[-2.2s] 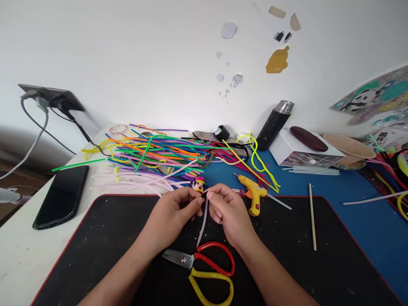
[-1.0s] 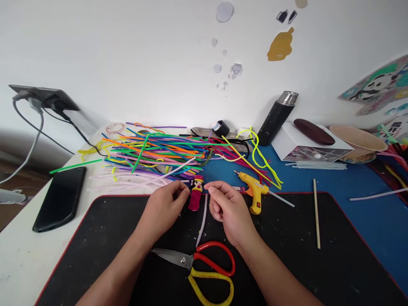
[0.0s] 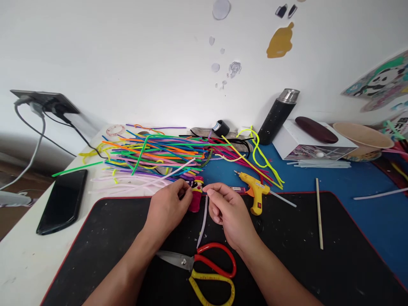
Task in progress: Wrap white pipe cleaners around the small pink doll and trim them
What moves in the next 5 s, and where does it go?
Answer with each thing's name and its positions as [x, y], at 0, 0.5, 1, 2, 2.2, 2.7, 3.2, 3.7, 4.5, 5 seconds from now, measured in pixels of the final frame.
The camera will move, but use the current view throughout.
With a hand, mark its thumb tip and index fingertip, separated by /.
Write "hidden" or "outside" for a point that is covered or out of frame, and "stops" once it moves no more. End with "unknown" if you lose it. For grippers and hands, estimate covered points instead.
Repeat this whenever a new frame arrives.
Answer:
black pipe cleaner: [199, 190] [199, 190] [200, 190] [200, 196] [200, 196] [200, 195] [180, 238] [183, 236] [185, 238] [185, 238]
left hand: [190, 189]/[188, 197] [191, 189]/[188, 197] [194, 188]/[189, 198] [199, 197]/[196, 207] [198, 196]/[194, 206] [197, 196]/[196, 203] [197, 198]/[197, 200] [196, 198]/[196, 203] [198, 201]/[198, 206] [199, 201]/[198, 206]
right hand: [207, 189]/[204, 192] [207, 188]/[204, 192] [208, 187]/[205, 190] [200, 193]/[204, 197] [200, 195]/[204, 200] [202, 196]/[204, 199] [200, 198]/[201, 201] [200, 199]/[200, 202] [202, 198]/[204, 205] [202, 199]/[204, 204]

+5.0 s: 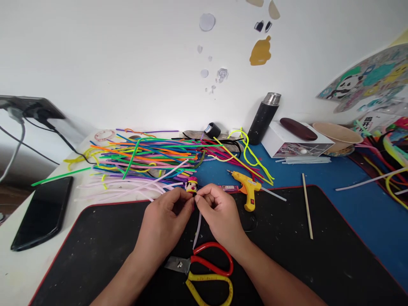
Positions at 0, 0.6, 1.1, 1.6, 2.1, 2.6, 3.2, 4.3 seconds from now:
black pipe cleaner: [180, 238] [179, 239] [165, 240] [160, 243] [167, 235] [163, 238] [155, 247] [167, 239]
left hand: [193, 199]/[193, 205] [193, 200]/[193, 204] [197, 197]/[192, 206] [199, 200]/[193, 205] [199, 200]/[192, 214] [197, 195]/[189, 213] [190, 199]/[184, 210] [197, 197]/[189, 213]
right hand: [196, 197]/[199, 202] [194, 194]/[198, 198] [196, 192]/[191, 194] [193, 195]/[194, 197] [196, 194]/[196, 196] [196, 190]/[198, 195] [192, 196]/[191, 195] [197, 188]/[197, 195]

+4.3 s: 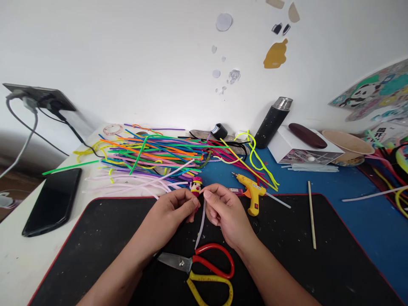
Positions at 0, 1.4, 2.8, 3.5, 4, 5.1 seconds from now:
black pipe cleaner: [172, 238] [203, 195] [201, 196] [200, 193] [201, 194] [169, 238]
left hand: [203, 198]/[194, 213] [202, 200]/[196, 210] [203, 199]/[195, 210] [200, 195]/[189, 208] [201, 199]/[193, 209] [200, 207]/[196, 213]

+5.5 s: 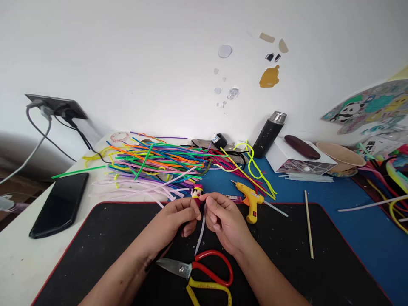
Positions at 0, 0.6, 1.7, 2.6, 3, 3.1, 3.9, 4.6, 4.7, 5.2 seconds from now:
black pipe cleaner: [171, 242] [172, 242] [171, 242] [172, 242] [172, 241] [173, 242] [173, 243] [180, 245] [180, 246] [179, 249]
left hand: [202, 213]/[198, 219] [201, 212]/[196, 218] [201, 211]/[197, 215] [202, 213]/[198, 218] [202, 213]/[197, 218] [202, 213]/[197, 219] [207, 206]/[202, 218] [204, 205]/[197, 212] stops
right hand: [207, 197]/[200, 200] [207, 196]/[201, 201] [209, 195]/[203, 197] [207, 196]/[204, 201] [207, 196]/[204, 201] [208, 196]/[205, 200] [207, 197]/[204, 201] [203, 199]/[202, 203] [202, 200]/[202, 203] [200, 201]/[202, 205]

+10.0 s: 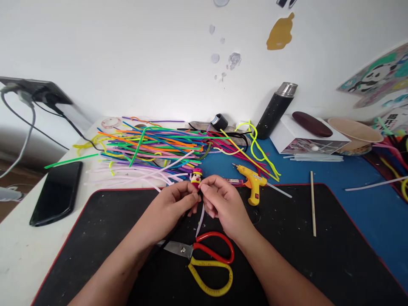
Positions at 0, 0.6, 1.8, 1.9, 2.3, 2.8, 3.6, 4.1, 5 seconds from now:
black pipe cleaner: [170, 235] [166, 238] [175, 235] [175, 235] [176, 234] [177, 235] stops
left hand: [202, 193]/[196, 203] [204, 193]/[199, 203] [198, 191]/[195, 196] [198, 192]/[198, 196] [197, 190]/[197, 195] [198, 191]/[196, 195] stops

